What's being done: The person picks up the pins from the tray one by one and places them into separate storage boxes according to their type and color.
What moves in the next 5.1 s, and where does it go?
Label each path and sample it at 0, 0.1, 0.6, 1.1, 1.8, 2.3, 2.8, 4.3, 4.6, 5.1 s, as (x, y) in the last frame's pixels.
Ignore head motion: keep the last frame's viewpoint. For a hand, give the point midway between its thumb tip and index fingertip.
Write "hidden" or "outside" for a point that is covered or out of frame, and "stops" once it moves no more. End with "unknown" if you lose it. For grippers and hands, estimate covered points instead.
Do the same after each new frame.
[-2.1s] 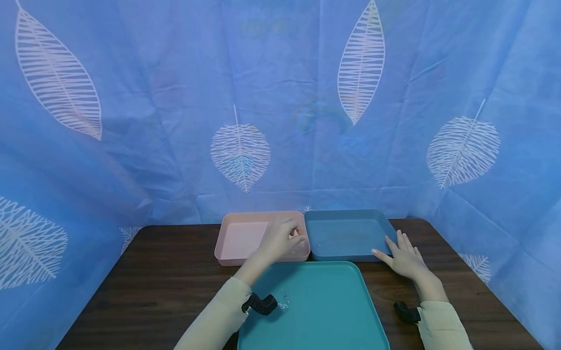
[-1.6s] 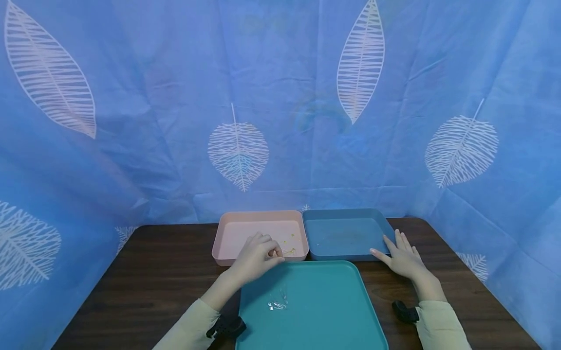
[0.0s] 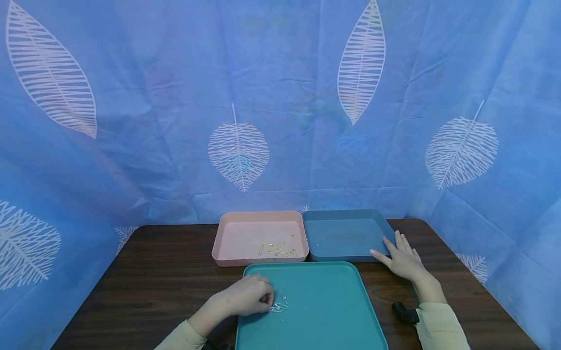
silver safety pin: hidden hidden (279, 306) (279, 297) (288, 269) (293, 246) (301, 231) (317, 222) (317, 223) (314, 235)
left hand: (275, 309) (275, 309) (276, 306) (280, 294) (290, 268) (296, 245) (305, 231) (319, 221) stops

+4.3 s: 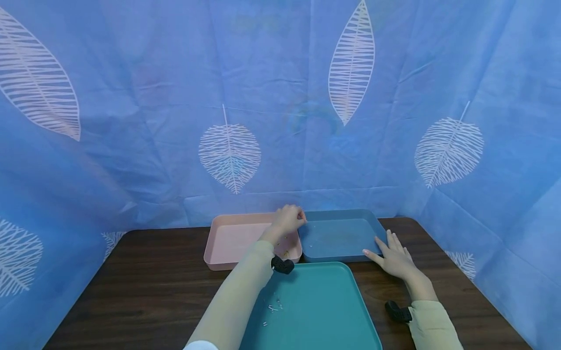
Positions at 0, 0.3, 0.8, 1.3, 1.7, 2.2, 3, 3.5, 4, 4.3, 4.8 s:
silver safety pin: (309, 223) (309, 224) (307, 236) (307, 236) (307, 236) hidden hidden hidden hidden hidden hidden
left hand: (312, 222) (312, 222) (311, 224) (302, 234) (291, 246) (277, 269) (272, 300) (270, 304) (268, 305) (267, 305) (268, 300)

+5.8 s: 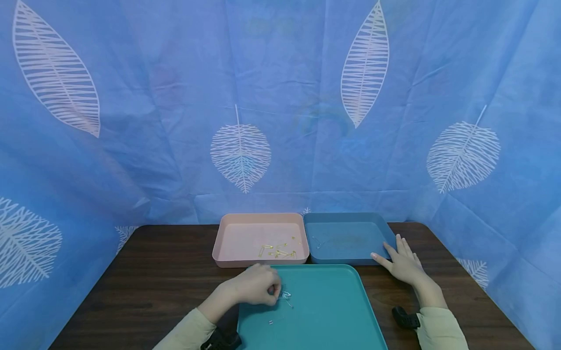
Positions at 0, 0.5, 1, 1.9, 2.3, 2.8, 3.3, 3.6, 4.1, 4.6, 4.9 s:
silver safety pin: (284, 297) (280, 301) (294, 288) (317, 261) (327, 249) (332, 239) (330, 253) hidden hidden hidden hidden
left hand: (279, 299) (276, 302) (292, 290) (316, 261) (325, 249) (333, 242) (336, 241) (336, 242) (330, 243) (316, 248) (306, 257)

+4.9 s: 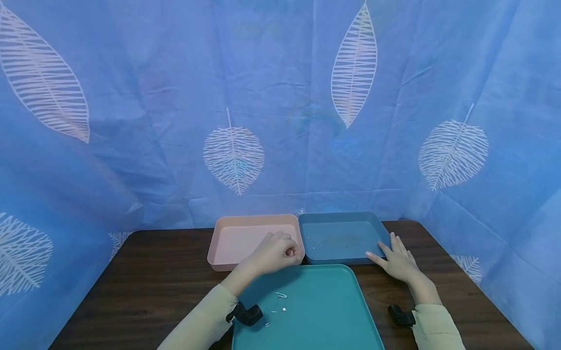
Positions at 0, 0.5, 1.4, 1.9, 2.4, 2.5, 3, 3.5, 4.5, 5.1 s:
silver safety pin: (281, 294) (281, 294) (281, 294) (283, 294) (280, 291) (280, 292) (273, 291) (268, 291) (293, 276) (307, 255)
left hand: (301, 258) (290, 274) (283, 292) (289, 287) (281, 291) (281, 291) (269, 293) (262, 290) (291, 273) (304, 258)

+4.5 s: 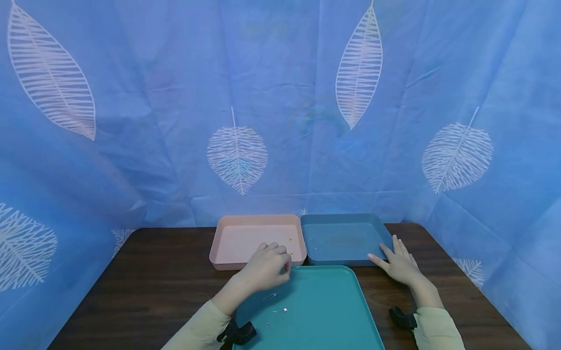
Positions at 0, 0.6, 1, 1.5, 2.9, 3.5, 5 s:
silver safety pin: (295, 276) (309, 256) (317, 245) (326, 238) hidden hidden hidden
left hand: (292, 273) (306, 259) (317, 249) (325, 241) (333, 235) (328, 237) (281, 277)

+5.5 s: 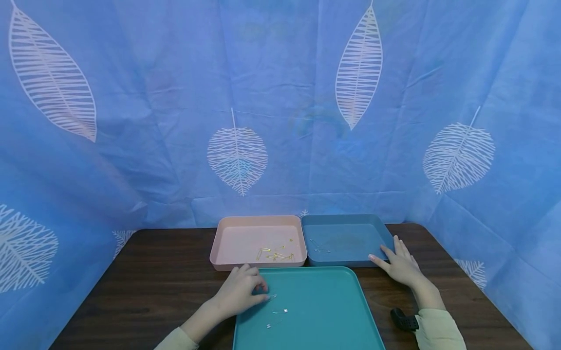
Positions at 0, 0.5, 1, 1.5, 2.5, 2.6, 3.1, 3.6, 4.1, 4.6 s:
silver safety pin: (272, 297) (271, 297) (271, 303) (271, 303) (278, 293) (280, 291) (295, 278) (309, 265) (318, 252) (327, 243)
left hand: (274, 296) (271, 301) (270, 303) (270, 303) (276, 296) (278, 293) (291, 277) (303, 266) (316, 253) (326, 244)

